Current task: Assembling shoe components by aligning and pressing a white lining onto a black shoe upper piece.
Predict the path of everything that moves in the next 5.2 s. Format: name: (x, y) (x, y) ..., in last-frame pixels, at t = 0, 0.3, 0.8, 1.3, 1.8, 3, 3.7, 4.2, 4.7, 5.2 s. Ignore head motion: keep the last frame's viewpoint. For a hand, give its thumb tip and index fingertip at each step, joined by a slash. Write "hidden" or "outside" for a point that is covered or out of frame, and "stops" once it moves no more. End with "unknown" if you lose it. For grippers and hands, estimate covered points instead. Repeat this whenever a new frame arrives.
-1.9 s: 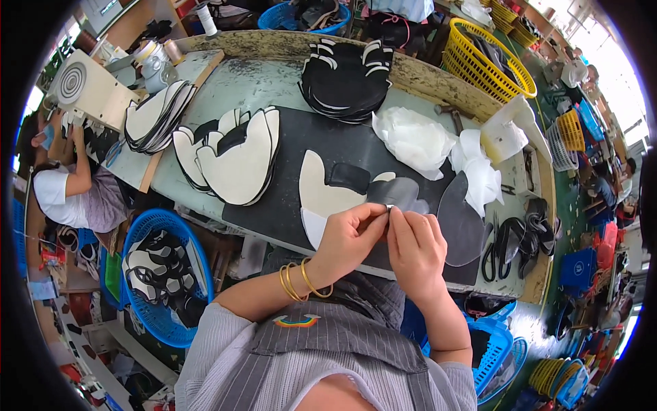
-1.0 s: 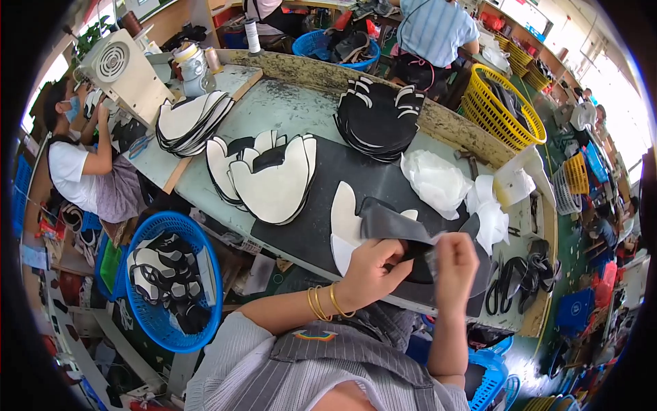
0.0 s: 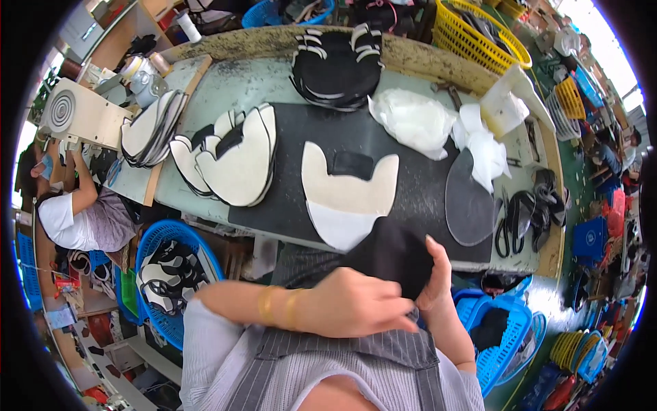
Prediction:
black U-shaped lining piece: (390, 257) (362, 243) (342, 196) (342, 190) (351, 191) (385, 183) stops
cream and black shoe upper: (239, 170) (239, 170) (239, 170) (239, 170) (239, 170) (239, 170) (239, 170) (245, 159) (347, 198) (344, 195)
left hand: (401, 318)/(391, 299) (335, 233)/(367, 246) (321, 182)/(315, 180) (320, 181)/(311, 157) (356, 245)/(361, 224) (318, 237)/(329, 230) (322, 201)/(320, 173) (223, 168)/(224, 164) (360, 243)/(361, 225) (397, 169)/(391, 144)
right hand: (434, 240)/(400, 234) (419, 228)/(383, 211) (379, 201)/(381, 194) (382, 202)/(384, 196) (400, 187)/(401, 186) (383, 245)/(373, 233) (370, 256)/(354, 237) (262, 180)/(256, 165) (433, 140)/(424, 119) (415, 147)/(409, 146)

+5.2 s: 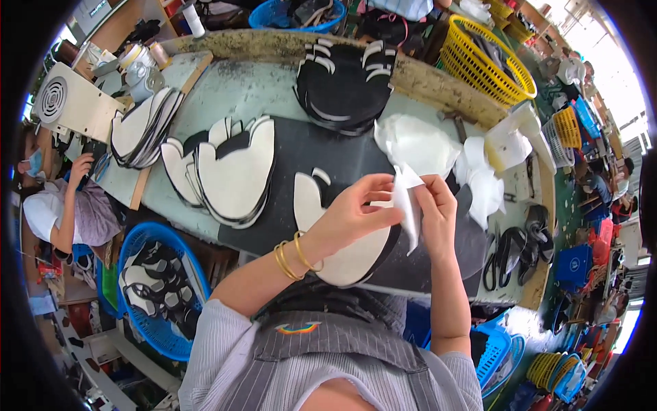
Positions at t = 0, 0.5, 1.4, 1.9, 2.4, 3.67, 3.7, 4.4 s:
translucent adhesive toe sheet: (408, 203) (338, 214) (342, 262) (349, 262) hidden hidden hidden hidden
white toe reinforcement piece: hidden hidden hidden hidden (479, 205) (335, 255) (335, 255) (322, 249)
left hand: (401, 215)/(395, 182) (336, 218)/(336, 215) (315, 249)/(312, 242) (346, 300)/(348, 261) (397, 258)/(397, 235) (315, 238)/(314, 230) (316, 239)/(314, 231) (397, 301)/(400, 274)
right hand: (418, 185)/(412, 184) (406, 224)/(399, 226) (358, 258)/(361, 259) (382, 245)/(395, 249) (475, 185)/(490, 185) (362, 254)/(363, 241) (361, 254)/(363, 241) (450, 261)/(450, 262)

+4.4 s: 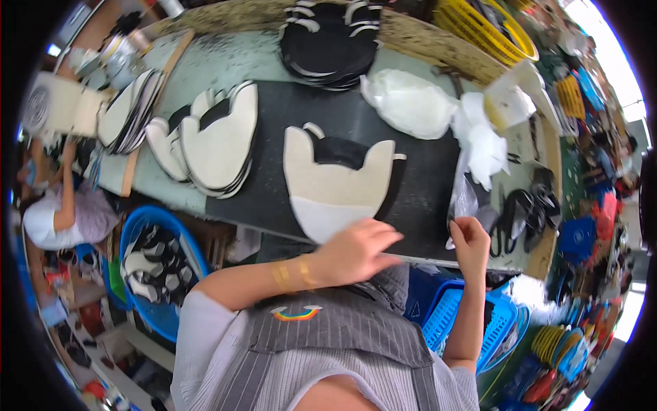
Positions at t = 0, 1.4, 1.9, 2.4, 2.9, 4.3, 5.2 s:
black U-shaped lining piece: (467, 203) (380, 191) (380, 217) (366, 189) hidden (341, 204) (343, 191)
clear backing film: hidden hidden (406, 207) (381, 211) (412, 301) hidden hidden
left hand: (396, 268)/(398, 239) (375, 206)/(386, 196) (387, 218)/(368, 223) (367, 210)/(376, 219) (418, 238)/(413, 229) (304, 172)/(297, 159) (343, 240)/(349, 221)
right hand: (452, 224)/(453, 225) (389, 207)/(392, 200) (426, 200)/(422, 196) (372, 236)/(373, 235) (442, 299)/(447, 298) (372, 191)/(373, 184) (388, 174)/(392, 168)

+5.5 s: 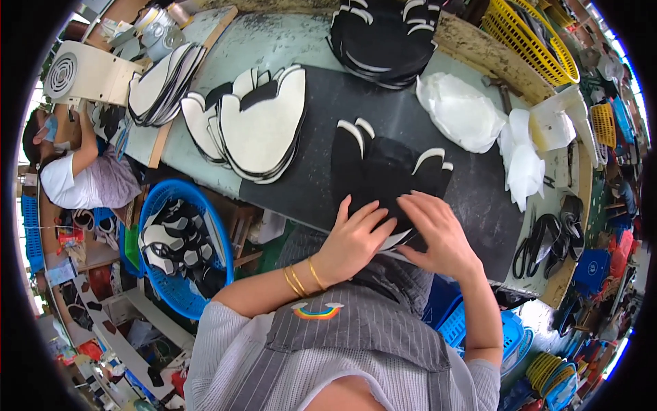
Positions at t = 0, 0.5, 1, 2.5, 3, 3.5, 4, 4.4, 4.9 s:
cream and black shoe upper: (263, 134) (263, 134) (263, 134) (255, 122) (367, 178) (378, 186) stops
translucent adhesive toe sheet: hidden hidden hidden hidden hidden hidden (469, 128) (547, 201) (475, 179)
left hand: (380, 238)/(392, 219) (342, 221)/(354, 211) (355, 178)/(361, 145) (258, 153)/(257, 153) (370, 232)/(385, 213) (418, 107)/(419, 101) (452, 119)/(450, 113) (478, 156)/(478, 132) (475, 155)/(477, 157)
right hand: (407, 244)/(403, 203) (410, 234)/(398, 220) (355, 227)/(338, 202) (284, 170)/(279, 160) (402, 149)/(403, 141) (434, 116)/(448, 114) (487, 131)/(480, 130) (573, 202)/(568, 194) (500, 167)/(508, 164)

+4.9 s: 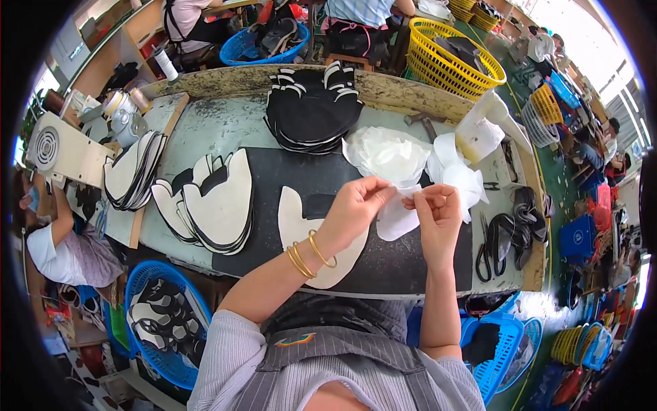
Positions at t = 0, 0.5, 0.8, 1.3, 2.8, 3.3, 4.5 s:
translucent adhesive toe sheet: (398, 213) (427, 280) (402, 242) (349, 230) (326, 267) (323, 265) (337, 283)
left hand: (391, 194)/(396, 194) (384, 127)/(373, 124) (403, 274)/(403, 244) (343, 240)/(351, 232) (302, 261)/(300, 250) (297, 261)/(292, 240) (448, 229)/(439, 214)
right hand: (418, 196)/(425, 190) (456, 284)/(466, 273) (406, 244)/(411, 232) (354, 246)/(353, 233) (347, 264)/(352, 259) (339, 265)/(352, 265) (483, 216)/(481, 203)

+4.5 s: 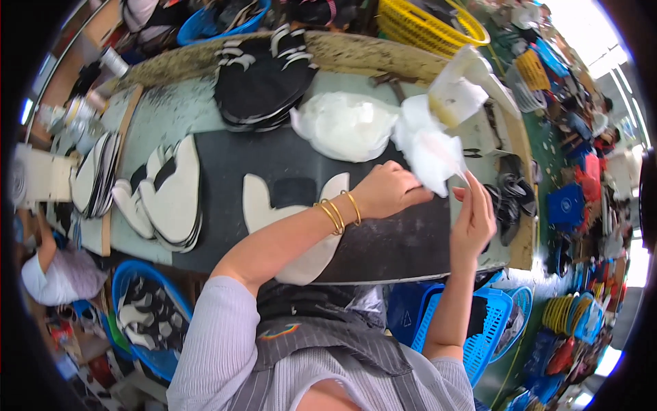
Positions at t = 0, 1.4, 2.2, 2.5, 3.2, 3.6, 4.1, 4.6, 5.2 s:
white toe reinforcement piece: (443, 164) (295, 258) (309, 265) stops
bundle of black lining pieces: (514, 187) (514, 187) (514, 187) (515, 191) (512, 177) (360, 235) (299, 202) (302, 254) (411, 269)
thin gray tie band: hidden hidden hidden hidden (514, 174) (357, 235) (304, 196) hidden hidden
left hand: (426, 204)/(416, 185) (277, 244)/(274, 225) (311, 277)/(310, 257) (395, 255)/(398, 239) (445, 200)/(436, 170) (364, 185)/(365, 177) (261, 151)/(276, 150) (278, 192)/(295, 197) (392, 259)/(409, 233)
right hand: (467, 190)/(465, 175) (336, 243)/(328, 234) (487, 199)/(507, 204) (495, 202)/(515, 203) (538, 192)/(543, 186) (384, 246)/(385, 233) (333, 302)/(355, 308) (417, 312)/(422, 305) (443, 269)/(449, 247)

